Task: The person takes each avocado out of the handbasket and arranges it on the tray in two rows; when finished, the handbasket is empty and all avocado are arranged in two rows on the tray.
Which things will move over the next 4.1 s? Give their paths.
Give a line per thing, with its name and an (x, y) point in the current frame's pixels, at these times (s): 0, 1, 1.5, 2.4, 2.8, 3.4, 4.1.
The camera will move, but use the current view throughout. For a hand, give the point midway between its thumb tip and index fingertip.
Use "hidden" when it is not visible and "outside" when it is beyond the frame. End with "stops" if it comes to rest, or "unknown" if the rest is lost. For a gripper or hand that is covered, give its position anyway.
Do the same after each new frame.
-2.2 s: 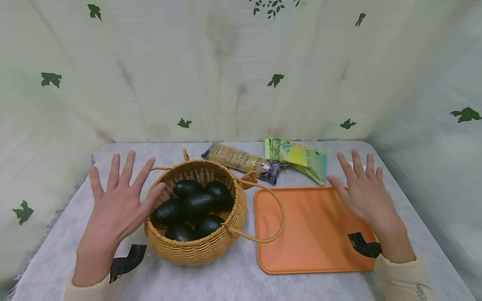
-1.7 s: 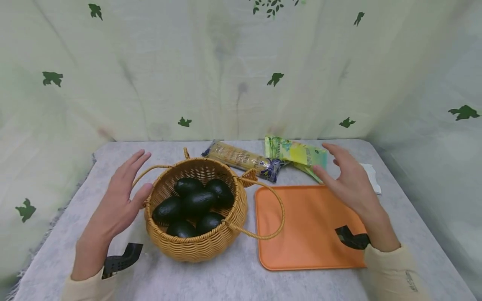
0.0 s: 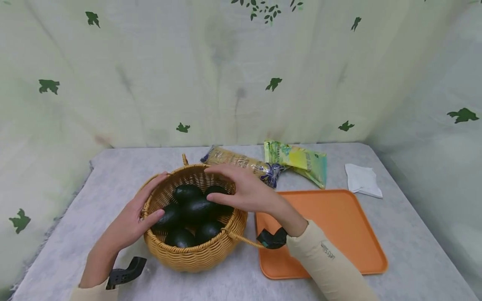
right hand: (200, 185) (174, 202) (179, 205) (184, 209) (183, 211) (179, 214) (185, 205)

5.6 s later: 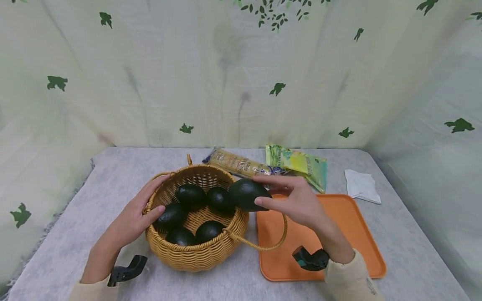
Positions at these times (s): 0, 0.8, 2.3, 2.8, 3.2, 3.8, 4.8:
dark green avocado: (249, 195) (277, 185) (271, 201) (269, 208) stops
right hand: (249, 189) (276, 181) (269, 195) (270, 198) (268, 200) (272, 188) (234, 170)

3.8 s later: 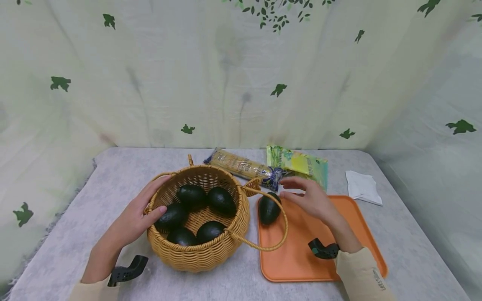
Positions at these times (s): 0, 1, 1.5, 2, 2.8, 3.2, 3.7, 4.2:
right hand: (273, 188) (236, 170) (208, 172) (189, 179) (177, 185) (173, 189) (170, 193) (168, 194)

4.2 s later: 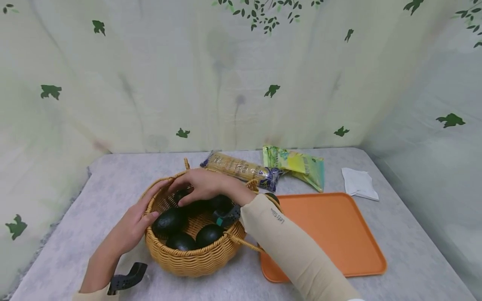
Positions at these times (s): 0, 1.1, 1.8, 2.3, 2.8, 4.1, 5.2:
dark green avocado: (189, 199) (194, 201) (193, 201) (191, 202) (194, 203) (220, 200) (247, 196)
right hand: (167, 198) (178, 202) (176, 196) (176, 193) (181, 190) (216, 184) (251, 182)

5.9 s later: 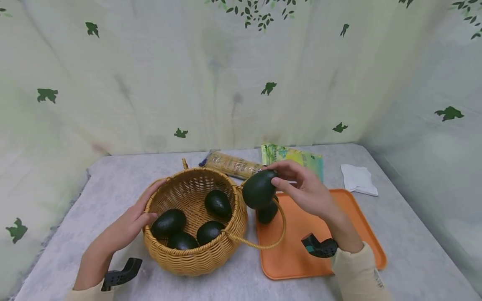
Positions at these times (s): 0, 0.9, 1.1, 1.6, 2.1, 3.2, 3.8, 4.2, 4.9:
dark green avocado: (260, 190) (283, 192) (287, 191) (290, 197) (290, 206) stops
right hand: (261, 177) (282, 177) (284, 176) (285, 183) (281, 191) (278, 195) (278, 188) (274, 180) (252, 171)

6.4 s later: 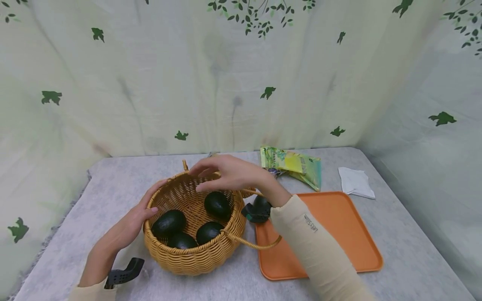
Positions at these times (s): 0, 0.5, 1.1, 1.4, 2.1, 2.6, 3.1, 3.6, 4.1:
right hand: (186, 183) (176, 194) (165, 207) (163, 210) (161, 217) (167, 221) (167, 224) (166, 225) (163, 223)

